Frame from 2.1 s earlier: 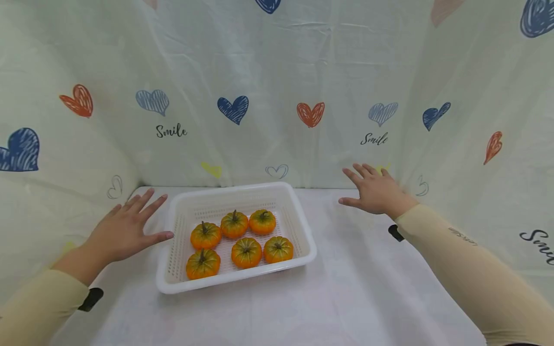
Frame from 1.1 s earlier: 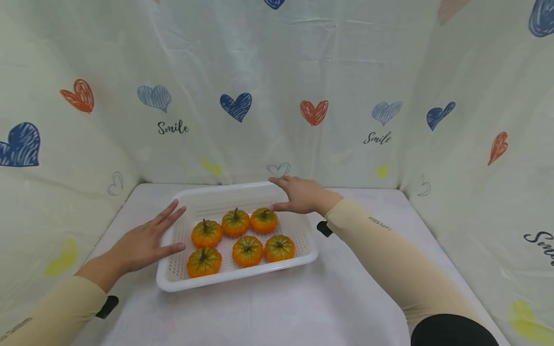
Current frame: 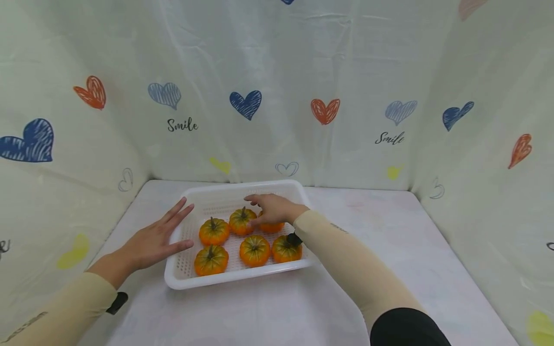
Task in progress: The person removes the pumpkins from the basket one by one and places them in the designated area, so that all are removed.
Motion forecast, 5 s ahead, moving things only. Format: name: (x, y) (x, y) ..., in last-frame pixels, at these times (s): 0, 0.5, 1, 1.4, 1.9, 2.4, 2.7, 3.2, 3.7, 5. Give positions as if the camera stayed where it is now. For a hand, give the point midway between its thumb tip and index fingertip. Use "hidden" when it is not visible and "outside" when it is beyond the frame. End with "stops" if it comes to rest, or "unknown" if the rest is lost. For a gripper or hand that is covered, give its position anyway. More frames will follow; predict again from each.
small orange pumpkin: (242, 222) (242, 222) (242, 222) (243, 220) (248, 204) (285, 180) (325, 181) (329, 209) stops
right hand: (242, 214) (240, 220) (238, 223) (236, 220) (243, 206) (282, 180) (322, 182) (327, 207) stops

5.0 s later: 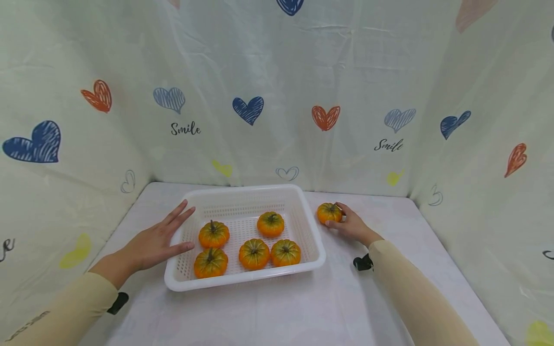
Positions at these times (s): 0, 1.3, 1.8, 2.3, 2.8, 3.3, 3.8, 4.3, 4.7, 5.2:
small orange pumpkin: (214, 235) (214, 235) (214, 235) (214, 235) (214, 235) (213, 235) (212, 235) (213, 233) (217, 229) (224, 215)
right hand: (330, 214) (283, 169) (230, 195) (215, 215) (210, 228) (210, 233) (208, 236) (207, 233) (211, 229) (218, 216)

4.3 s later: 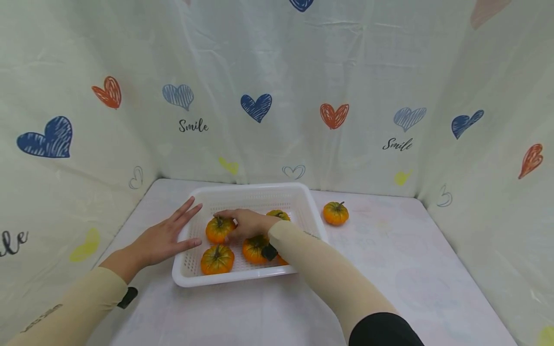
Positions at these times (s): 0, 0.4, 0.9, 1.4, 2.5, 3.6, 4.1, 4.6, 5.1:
small orange pumpkin: (220, 231) (224, 226) (231, 212) (237, 211) (300, 192) (366, 212) (361, 215) stops
right hand: (214, 231) (217, 226) (225, 213) (231, 210) (298, 192) (366, 212) stops

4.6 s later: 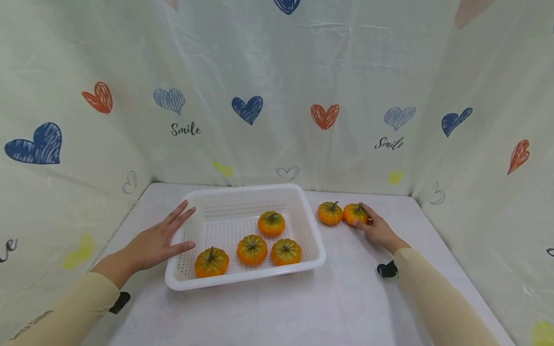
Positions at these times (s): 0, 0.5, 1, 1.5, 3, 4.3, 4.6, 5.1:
small orange pumpkin: (271, 224) (271, 224) (271, 224) (271, 224) (271, 224) (266, 226) (256, 226) (256, 227)
right hand: (357, 214) (357, 214) (357, 214) (357, 214) (309, 168) (257, 211) (251, 214) (251, 223)

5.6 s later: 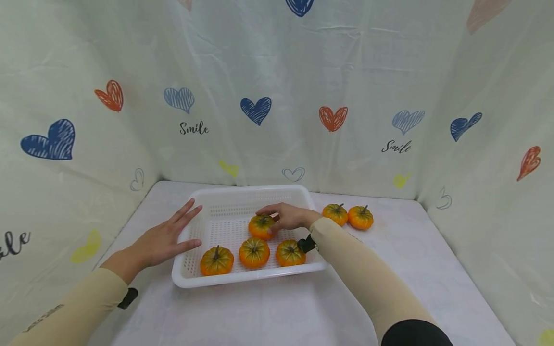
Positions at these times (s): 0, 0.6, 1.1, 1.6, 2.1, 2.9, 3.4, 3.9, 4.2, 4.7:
small orange pumpkin: (262, 227) (262, 227) (262, 227) (262, 227) (262, 227) (264, 226) (266, 223) (267, 219) (267, 210) (275, 209)

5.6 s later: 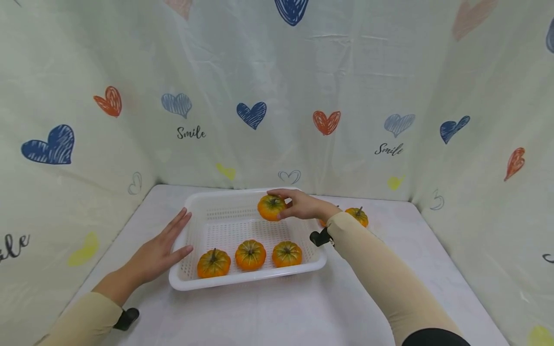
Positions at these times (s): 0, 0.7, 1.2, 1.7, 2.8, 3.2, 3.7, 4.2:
small orange pumpkin: (272, 208) (305, 188) (350, 191) (375, 202) (380, 221) (379, 221) (379, 221) hidden
right hand: (269, 206) (304, 187) (350, 189) (377, 200) (381, 220) stops

